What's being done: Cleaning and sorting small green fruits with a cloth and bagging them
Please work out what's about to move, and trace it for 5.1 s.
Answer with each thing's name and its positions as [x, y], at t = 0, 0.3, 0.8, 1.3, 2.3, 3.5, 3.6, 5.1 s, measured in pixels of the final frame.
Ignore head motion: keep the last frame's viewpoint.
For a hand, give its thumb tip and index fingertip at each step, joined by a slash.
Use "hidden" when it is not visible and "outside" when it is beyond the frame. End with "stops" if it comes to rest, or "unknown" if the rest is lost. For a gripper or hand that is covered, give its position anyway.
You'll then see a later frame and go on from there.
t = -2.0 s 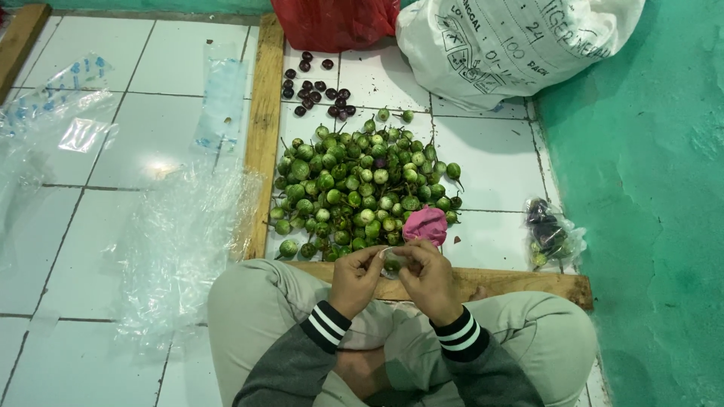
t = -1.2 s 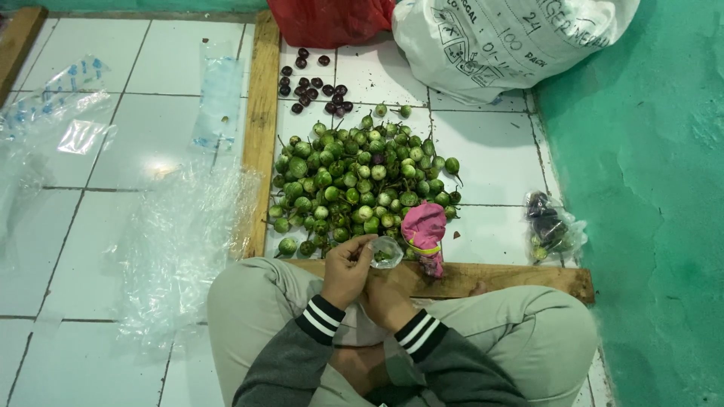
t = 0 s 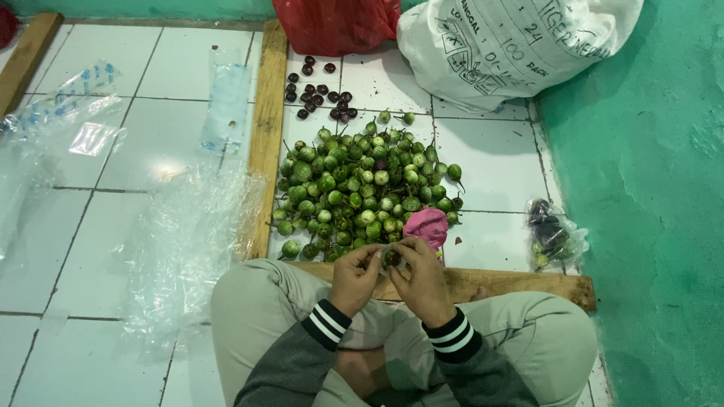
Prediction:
small clear plastic bag: [389, 259] [393, 257] [385, 260] [390, 267] [392, 265] [402, 274] [407, 274] [414, 317]
left hand: [380, 251]/[387, 249] [379, 251]/[387, 246] [371, 251]/[379, 240] [378, 269]/[384, 254] [374, 252]/[387, 241] [400, 283]/[403, 288] [405, 284]/[407, 290] [411, 293]/[426, 285]
right hand: [389, 266]/[391, 248] [400, 261]/[395, 242] [392, 263]/[390, 257] [400, 264]/[393, 260] [385, 277]/[388, 243] [406, 258]/[404, 260] [416, 248]/[420, 262] [412, 288]/[406, 289]

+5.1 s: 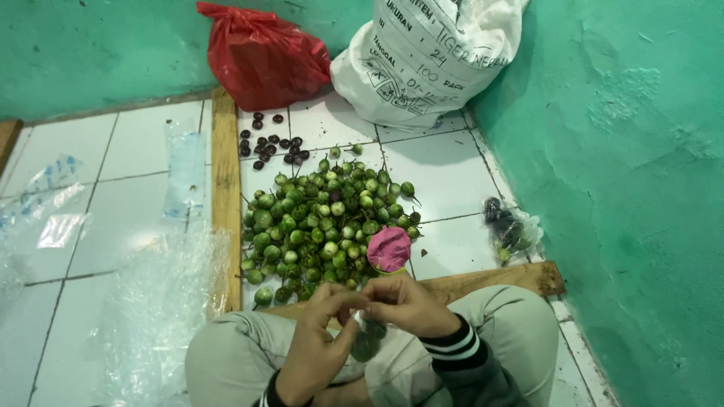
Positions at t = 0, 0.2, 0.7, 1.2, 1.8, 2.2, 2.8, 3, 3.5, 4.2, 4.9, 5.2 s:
small clear plastic bag: [365, 336] [362, 319] [356, 297] [356, 293] [371, 279] [396, 259] [455, 200] [463, 196] [486, 192] stops
left hand: [358, 313]/[371, 302] [354, 303]/[357, 292] [354, 293]/[356, 293] [356, 290]/[355, 290] [369, 274]/[373, 279] [389, 249]/[392, 253] [447, 209]/[430, 201] [454, 200]/[430, 196] [486, 206]/[472, 187] [423, 275]/[431, 263] [328, 294]/[330, 297] [351, 298]/[349, 297]
right hand: [360, 308]/[356, 311] [352, 297]/[355, 300] [354, 297]/[350, 277] [359, 289]/[356, 278] [373, 274]/[378, 268] [395, 253]/[400, 257] [474, 184]/[480, 183] [480, 184]/[486, 186] [487, 195]/[496, 196] [440, 198]/[453, 188] [374, 257]/[389, 268] [377, 240]/[384, 257]

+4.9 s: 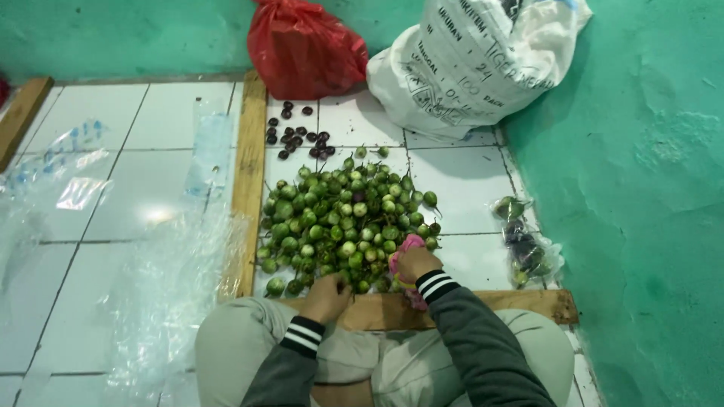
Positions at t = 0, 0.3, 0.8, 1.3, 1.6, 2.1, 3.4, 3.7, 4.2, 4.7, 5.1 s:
pink patterned cloth: [407, 261] [403, 256] [404, 247] [436, 250] [433, 252] [396, 241] [407, 257] [397, 249] [406, 253] [386, 253] [399, 260]
left hand: [348, 288]/[348, 291] [370, 295]/[367, 294] [378, 274]/[386, 266] [406, 294]/[403, 277] [419, 298]/[413, 275] [378, 249]/[383, 247] [368, 244]/[376, 241] [372, 246]/[379, 243] [369, 245]/[376, 242] [369, 249]/[374, 261] [376, 251]/[372, 243]
right hand: [396, 258]/[407, 271] [402, 242]/[406, 260] [377, 243]/[381, 259] [430, 232]/[440, 230] [423, 238]/[437, 231] [387, 257]/[399, 231] [412, 225]/[394, 238] [381, 261]/[386, 229] [403, 231]/[395, 238] [373, 254]/[382, 238] [395, 236]/[382, 230]

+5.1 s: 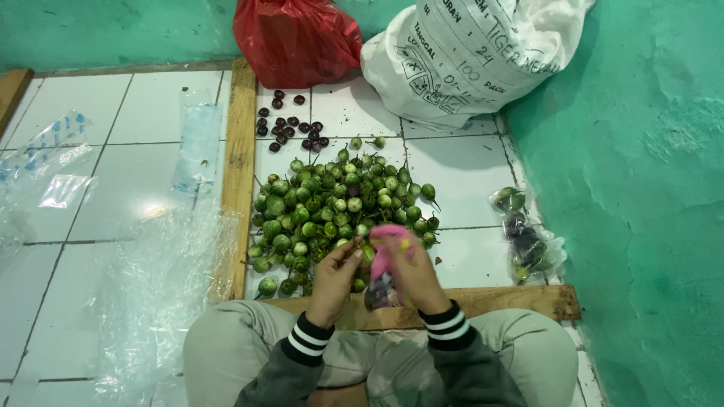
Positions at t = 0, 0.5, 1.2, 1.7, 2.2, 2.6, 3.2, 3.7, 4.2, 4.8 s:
pink patterned cloth: [387, 262] [384, 263] [389, 263] [392, 257] [388, 247] [396, 255] [402, 247] [395, 264] [388, 266] [388, 269]
left hand: [364, 252]/[361, 243] [374, 269]/[373, 253] [377, 262]/[379, 238] [377, 262]/[372, 237] [377, 263]/[376, 236] [367, 252]/[375, 250] [369, 255]/[370, 245] [380, 261]/[378, 241] [380, 260]/[381, 246] [375, 268]/[374, 259]
right hand: [382, 237]/[369, 231] [367, 255]/[370, 242] [382, 233]/[367, 243] [384, 241]/[384, 250] [380, 244]/[383, 241] [394, 236]/[402, 232] [428, 222]/[406, 222] [404, 232]/[392, 252] [383, 244]/[385, 246] [369, 255]/[383, 264]

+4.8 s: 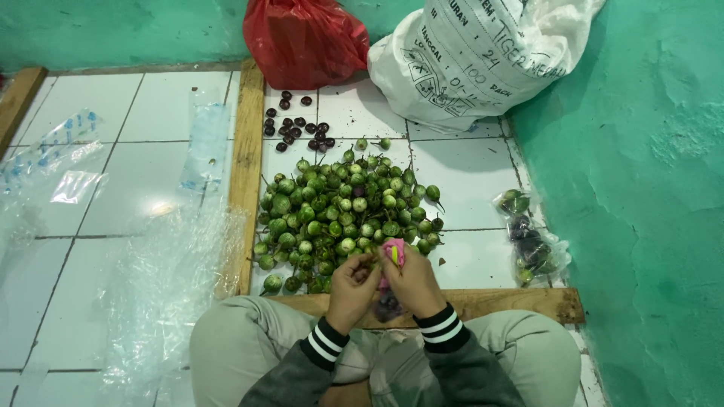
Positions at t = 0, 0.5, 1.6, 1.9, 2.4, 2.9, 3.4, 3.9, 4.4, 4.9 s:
pink patterned cloth: [391, 269] [414, 257] [421, 254] [415, 256] [409, 259] [409, 261] [376, 253] [396, 248] [378, 260] [397, 251]
left hand: [379, 268]/[378, 259] [363, 318]/[360, 318] [363, 288]/[359, 286] [369, 285]/[364, 286] [363, 275]/[363, 278] [365, 277]/[361, 273] [383, 262]/[372, 237] [372, 251]/[379, 237] [380, 259]/[377, 238] [366, 255]/[370, 232]
right hand: [373, 254]/[387, 264] [402, 238]/[403, 247] [427, 225]/[429, 232] [420, 226]/[422, 233] [414, 232]/[416, 238] [415, 233]/[417, 240] [366, 247]/[370, 243] [401, 229]/[394, 246] [382, 233]/[378, 240] [413, 227]/[399, 228]

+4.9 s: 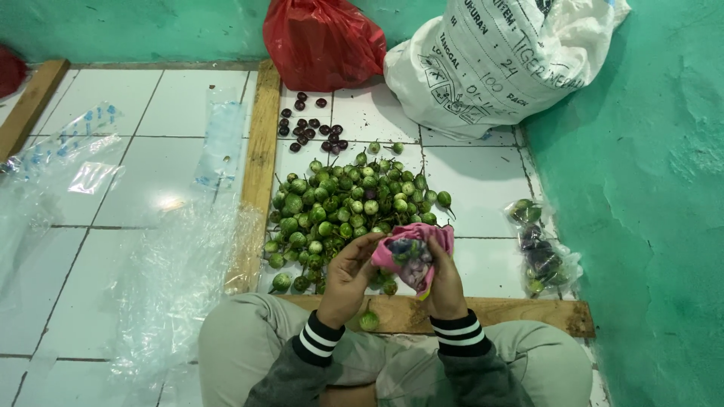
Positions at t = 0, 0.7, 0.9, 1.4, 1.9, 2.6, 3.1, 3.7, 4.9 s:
pink patterned cloth: [411, 253] [406, 252] [397, 255] [401, 257] [407, 256] [415, 249] [434, 240] [439, 240] [418, 248]
round green fruit with stem: [386, 275] hidden hidden hidden hidden hidden [351, 319] stops
left hand: [380, 256]/[385, 234] [386, 259]/[390, 240] [389, 262]/[394, 247] [388, 260]/[379, 234] [395, 269]/[392, 263] [374, 265]/[371, 256] [349, 312]/[343, 316] [354, 283]/[341, 297] [338, 267]/[342, 270]
right hand: [428, 230]/[414, 231] [420, 232]/[410, 236] [413, 224]/[397, 232] [413, 242]/[404, 244] [398, 241]/[396, 242] [415, 237]/[417, 242] [426, 240]/[432, 230] [436, 237]/[438, 228] [420, 241]/[417, 237]

